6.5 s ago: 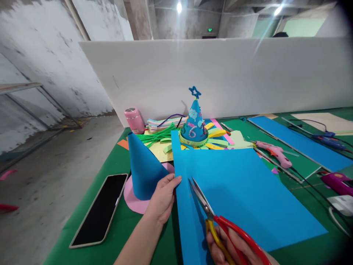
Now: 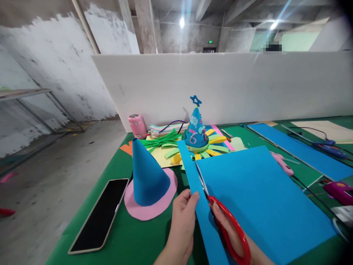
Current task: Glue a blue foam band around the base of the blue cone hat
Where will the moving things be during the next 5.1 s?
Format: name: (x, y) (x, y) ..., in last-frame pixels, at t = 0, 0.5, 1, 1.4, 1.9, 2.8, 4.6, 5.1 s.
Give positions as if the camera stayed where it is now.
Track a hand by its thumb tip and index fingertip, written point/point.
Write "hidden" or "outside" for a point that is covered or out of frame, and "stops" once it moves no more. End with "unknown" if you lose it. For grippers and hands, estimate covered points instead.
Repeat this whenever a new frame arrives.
red and yellow scissors: (210, 199) (206, 191) (201, 183) (219, 169) (312, 171) (289, 175) (240, 171) (232, 195)
large blue foam sheet: (256, 197) (256, 196) (250, 186) (250, 140) stops
stacked blue foam strips: (198, 196) (197, 196) (192, 192) (186, 196) (197, 211) (197, 207) (193, 201) (189, 198)
left hand: (201, 191)/(198, 202) (200, 190)/(197, 200) (194, 183)/(193, 189) (188, 192)/(186, 194) (196, 206)/(196, 208) (203, 206)/(199, 214) (196, 207)/(195, 219) (191, 206)/(192, 213)

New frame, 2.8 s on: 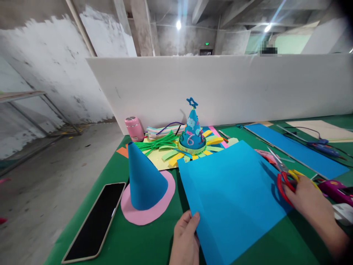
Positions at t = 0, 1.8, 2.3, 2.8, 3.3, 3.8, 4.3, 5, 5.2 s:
red and yellow scissors: (285, 175) (237, 172) (232, 197) stops
stacked blue foam strips: (195, 210) (190, 204) (186, 202) (184, 198) (184, 198) (184, 201) (194, 201) (192, 198) (192, 199)
left hand: (200, 209)/(196, 217) (193, 210)/(192, 223) (189, 209)/(190, 217) (187, 209)/(187, 222) (187, 208)/(187, 222) (187, 208)/(187, 219) (197, 205)/(198, 211) (195, 203)/(195, 211) (195, 204)/(194, 213)
right hand: (282, 179)/(292, 182) (243, 164)/(244, 152) (197, 149)/(207, 130) (188, 139)/(201, 122) (190, 136)/(202, 122) (194, 141)/(206, 126) (199, 194)/(195, 190) (193, 197)/(193, 195) (194, 197)/(193, 196)

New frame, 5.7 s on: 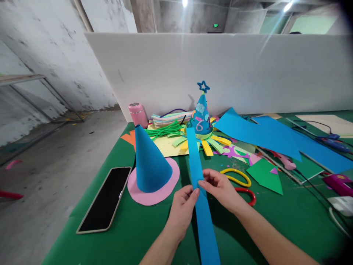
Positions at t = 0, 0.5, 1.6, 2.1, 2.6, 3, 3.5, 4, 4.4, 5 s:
stacked blue foam strips: (199, 185) (202, 189) (206, 190) (208, 188) (206, 185) (208, 176) (207, 174) (202, 169) (200, 165) (199, 165)
left hand: (202, 189)/(202, 196) (207, 192)/(206, 198) (214, 194)/(212, 199) (213, 192)/(212, 193) (209, 191)/(214, 191) (209, 193)/(213, 193) (209, 191)/(214, 189) (203, 181)/(208, 180) (201, 178)/(206, 175) (201, 177)/(205, 178)
right hand: (200, 183)/(199, 181) (202, 179)/(208, 185) (206, 181)/(202, 177) (207, 173)/(207, 175) (205, 165)/(205, 165) (208, 155)/(209, 156) (208, 150)/(207, 153) (215, 213)/(216, 228) (204, 211)/(207, 225) (203, 211)/(207, 224)

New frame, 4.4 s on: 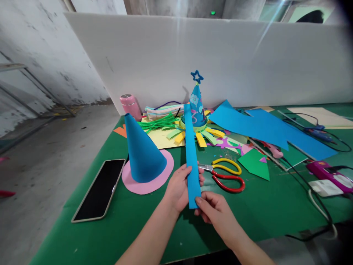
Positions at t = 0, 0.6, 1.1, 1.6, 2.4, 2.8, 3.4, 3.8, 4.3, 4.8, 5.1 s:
stacked blue foam strips: (191, 155) (191, 155) (191, 156) (190, 165) (192, 167) (190, 162) (189, 161) (197, 152) (200, 172) (195, 165) (195, 166)
left hand: (193, 167)/(197, 164) (193, 166)/(197, 167) (193, 167)/(198, 167) (192, 165)/(195, 166) (196, 153)/(196, 154) (195, 154)/(196, 155) (191, 154)/(194, 155) (201, 171)/(207, 175) (203, 174)/(209, 178) (196, 167)/(197, 171) (196, 167)/(196, 174)
right hand: (195, 197)/(198, 209) (194, 197)/(198, 208) (198, 193)/(199, 209) (194, 200)/(198, 215) (199, 216)/(207, 229) (200, 215)/(207, 229) unknown

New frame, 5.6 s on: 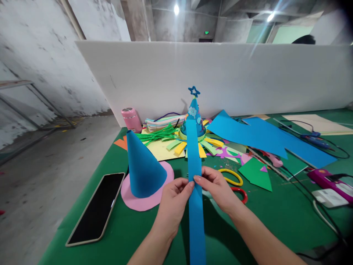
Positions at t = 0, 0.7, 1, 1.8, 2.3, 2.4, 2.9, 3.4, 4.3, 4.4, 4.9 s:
red and yellow scissors: (232, 184) (232, 184) (232, 184) (232, 184) (232, 184) (232, 184) (217, 183) (232, 182) (227, 206) (225, 201) (217, 199)
stacked blue foam strips: (195, 180) (196, 182) (196, 182) (194, 183) (186, 199) (188, 183) (188, 189) (187, 188) (193, 193) (194, 193) (194, 201)
left hand: (197, 182)/(197, 188) (193, 190)/(197, 194) (193, 191)/(197, 194) (191, 193)/(194, 195) (189, 190)/(192, 196) (188, 184)/(187, 194) (188, 178)/(184, 183) (186, 173)/(183, 179) unknown
right hand: (195, 177)/(196, 182) (190, 168)/(193, 158) (189, 168)/(192, 158) (196, 176)/(194, 156) (199, 170)/(196, 154) (209, 167)/(206, 157) (231, 185)/(222, 178) (234, 183)/(230, 184) (222, 232)/(213, 216) (217, 226)/(209, 210) (207, 220)/(203, 207)

